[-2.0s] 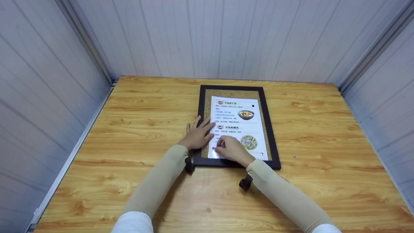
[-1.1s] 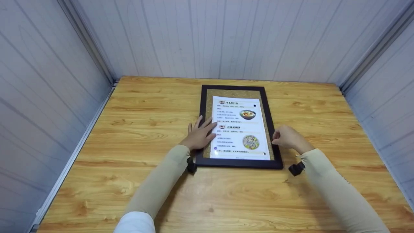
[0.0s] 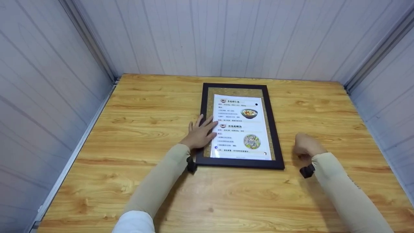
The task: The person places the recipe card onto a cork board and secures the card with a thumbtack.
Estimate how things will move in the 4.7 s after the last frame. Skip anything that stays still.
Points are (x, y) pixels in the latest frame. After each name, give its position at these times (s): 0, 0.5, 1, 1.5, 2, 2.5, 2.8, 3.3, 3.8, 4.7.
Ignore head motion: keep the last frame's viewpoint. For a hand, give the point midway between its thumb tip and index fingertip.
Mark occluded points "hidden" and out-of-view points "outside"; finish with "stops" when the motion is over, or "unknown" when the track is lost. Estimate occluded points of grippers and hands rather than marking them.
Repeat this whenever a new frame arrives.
small thumbtack: hidden hidden (263, 124) (236, 121) (225, 107) (227, 101) (226, 100) (221, 98) stops
right hand: (297, 153) (295, 150) (262, 127) (235, 119) (223, 107) (226, 100) (224, 99) (218, 97) stops

